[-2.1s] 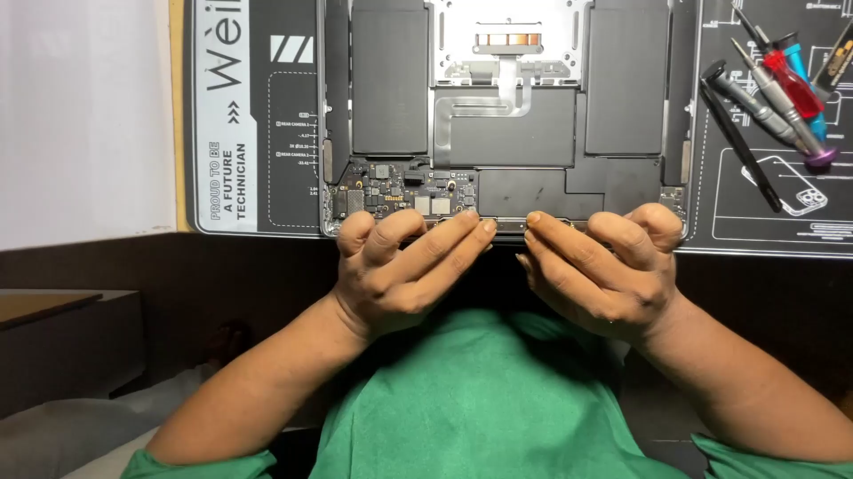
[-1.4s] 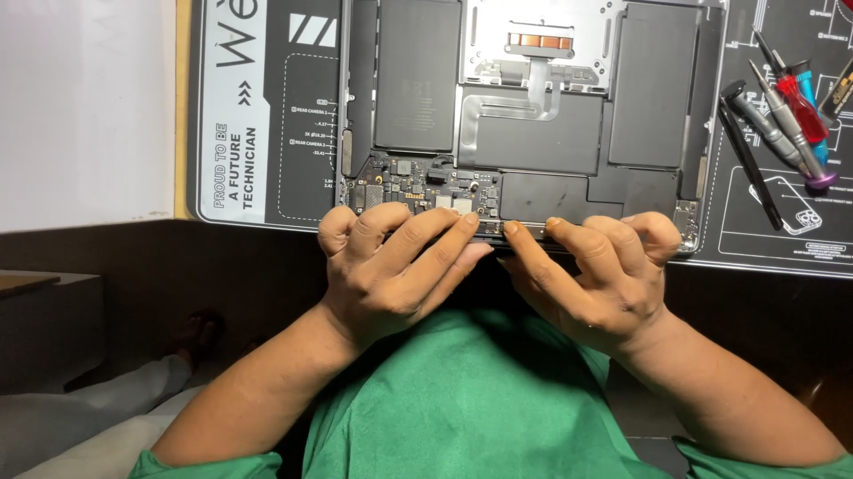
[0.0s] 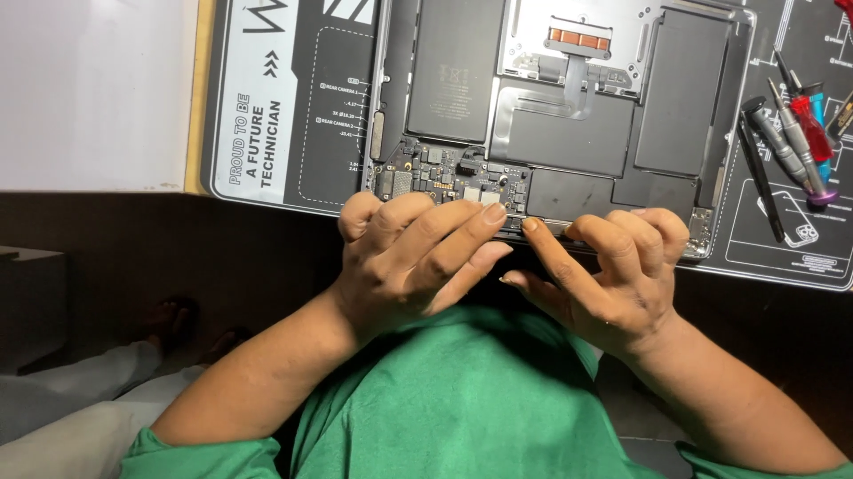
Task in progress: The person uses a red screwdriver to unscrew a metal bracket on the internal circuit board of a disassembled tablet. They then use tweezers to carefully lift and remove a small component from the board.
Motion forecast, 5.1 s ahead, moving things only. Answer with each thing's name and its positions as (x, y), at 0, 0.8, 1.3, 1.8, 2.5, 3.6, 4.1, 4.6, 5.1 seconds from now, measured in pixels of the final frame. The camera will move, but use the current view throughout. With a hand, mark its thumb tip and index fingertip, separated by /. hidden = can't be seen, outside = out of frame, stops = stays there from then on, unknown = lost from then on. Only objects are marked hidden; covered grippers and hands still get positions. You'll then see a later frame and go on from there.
left hand: (506, 237)/(496, 216) (505, 237)/(504, 234) (516, 247)/(507, 237) (536, 245)/(545, 237) (505, 249)/(493, 241) (474, 233)/(441, 213) (474, 234)/(438, 216) (483, 224)/(495, 232) (476, 223)/(496, 232)
right hand: (504, 275)/(530, 226) (565, 276)/(604, 235) (568, 275)/(595, 240) (576, 273)/(600, 242) (585, 248)/(600, 241) (548, 225)/(618, 261) (550, 224)/(567, 215) (550, 227)/(532, 233) (545, 243)/(527, 228)

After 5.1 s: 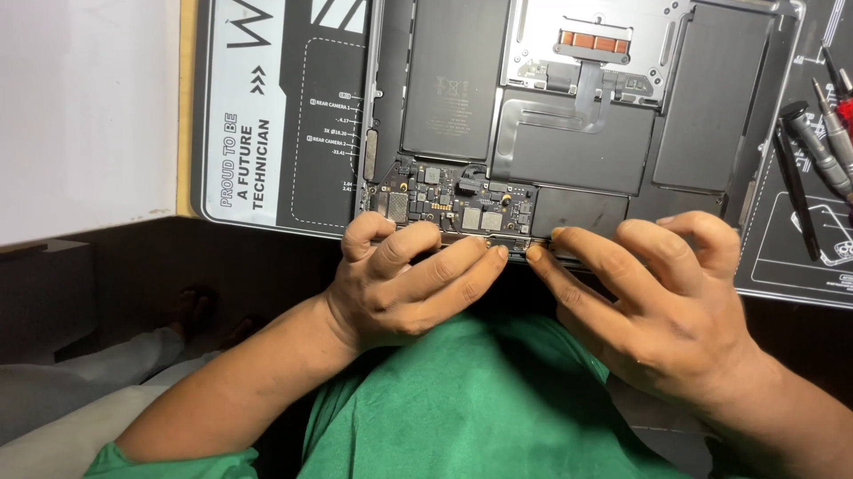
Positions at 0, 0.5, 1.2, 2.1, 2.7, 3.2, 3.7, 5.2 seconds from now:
left hand: (477, 249)/(499, 257) (490, 264)/(506, 260) (531, 273)/(550, 257) (560, 267)/(577, 262) (577, 278)/(585, 267) (586, 282)/(623, 271) (599, 298)/(626, 256) (366, 68)/outside
right hand: (552, 271)/(533, 253) (573, 273)/(560, 263) (591, 284)/(588, 264) (638, 274)/(650, 256) (666, 283)/(679, 262) (838, 249)/outside outside outside

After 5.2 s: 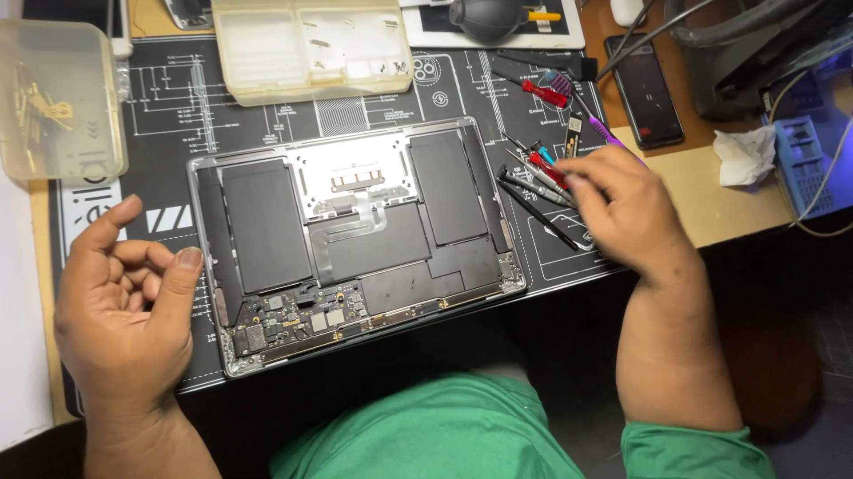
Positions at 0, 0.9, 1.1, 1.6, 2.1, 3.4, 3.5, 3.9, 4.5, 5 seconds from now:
red-handled screwdriver: (544, 165) (546, 145) (550, 129) (576, 40) (408, 28) (437, 99) (438, 102) (434, 104) (451, 98) (452, 100)
left hand: (194, 250)/(135, 205) (188, 252)/(134, 206) (189, 255)/(133, 205) (192, 256)/(143, 207) (196, 258)/(142, 206) (376, 176)/(376, 142) (374, 177)/(376, 152) (366, 161)/(374, 153) (369, 151)/(379, 137) (371, 150)/(382, 136)
right hand: (577, 180)/(558, 166) (566, 160)/(571, 169) (569, 140)/(574, 137) (561, 37)/(566, 32) (394, 36)/(392, 27) (418, 104)/(415, 84) (417, 108)/(414, 86) (419, 107)/(417, 87) (440, 96)/(440, 80) (440, 102)/(440, 87)

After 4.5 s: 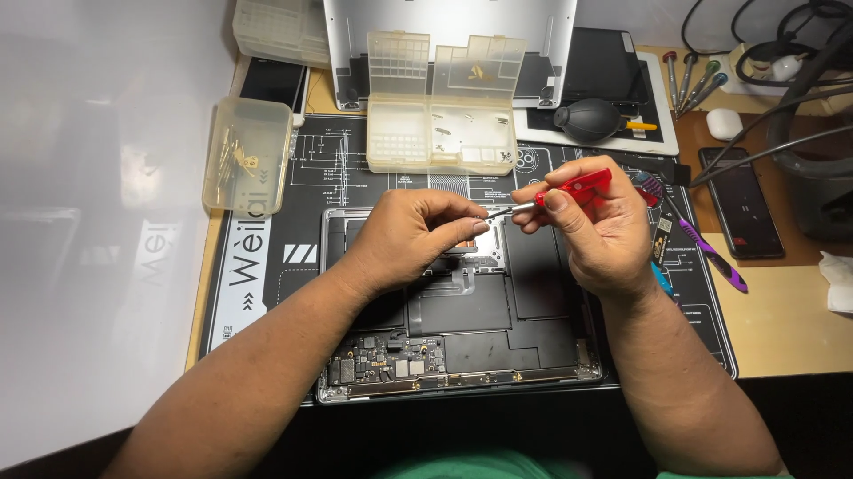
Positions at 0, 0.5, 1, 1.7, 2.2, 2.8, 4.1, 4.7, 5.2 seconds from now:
red-handled screwdriver: (560, 194) (562, 197) (564, 202) (565, 213) (557, 217) (556, 220) (554, 224) (646, 245) (592, 401)
left hand: (479, 227)/(489, 217) (482, 228)/(492, 217) (485, 233)/(495, 220) (488, 236)/(496, 226) (484, 241)/(494, 233) (479, 239)/(489, 235) (473, 237)/(483, 236) (477, 235)/(475, 232) (474, 391)/(472, 401)
right hand: (553, 193)/(553, 178) (554, 198)/(553, 184) (553, 206)/(552, 191) (553, 218)/(556, 204) (534, 222)/(545, 213) (536, 222)/(543, 217) (528, 225)/(539, 222) (618, 240)/(656, 209) (586, 411)/(619, 386)

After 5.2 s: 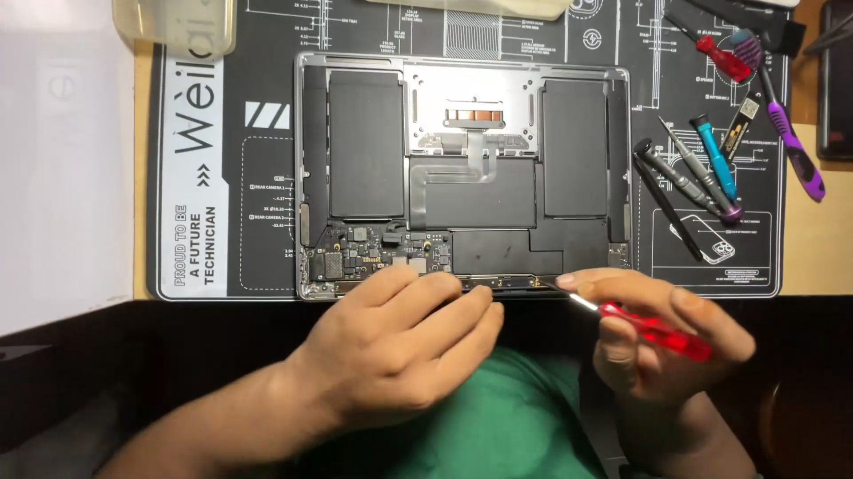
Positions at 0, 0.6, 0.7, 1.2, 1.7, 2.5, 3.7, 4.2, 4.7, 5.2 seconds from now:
red-handled screwdriver: (637, 323) (576, 329) (573, 327) (557, 334) (533, 325) (538, 319) (543, 323) stops
left hand: (491, 305)/(485, 315) (472, 302)/(478, 310) (474, 300)/(478, 311) (468, 300)/(475, 311) (467, 303)/(471, 314) stops
right hand: (624, 332)/(682, 310) (565, 327)/(597, 322) (561, 325)/(594, 321) (540, 336)/(571, 328) (528, 360)/(552, 341) (536, 327)/(561, 339) (540, 324)/(552, 315) stops

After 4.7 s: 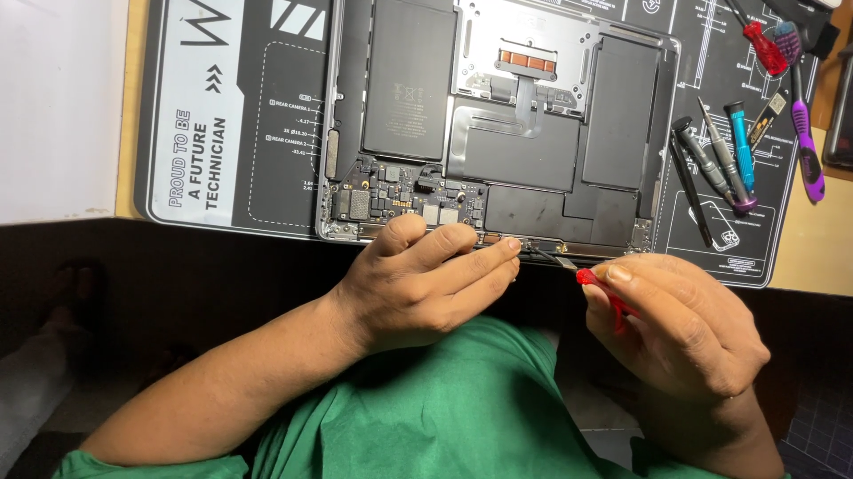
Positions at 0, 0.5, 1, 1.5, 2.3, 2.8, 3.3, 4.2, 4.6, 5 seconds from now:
red-handled screwdriver: (598, 285) (593, 286) (597, 284) (598, 284) (597, 284) (594, 284) (594, 283) (573, 282) (581, 282) (583, 282)
right hand: (592, 284)/(615, 275) (587, 282)/(609, 276) (593, 280)/(615, 273) (594, 280)/(617, 273) (596, 282)/(616, 275) (592, 283)/(614, 277) (588, 284)/(614, 275) (580, 290)/(590, 280) (592, 287)/(613, 291) (600, 294)/(620, 293)

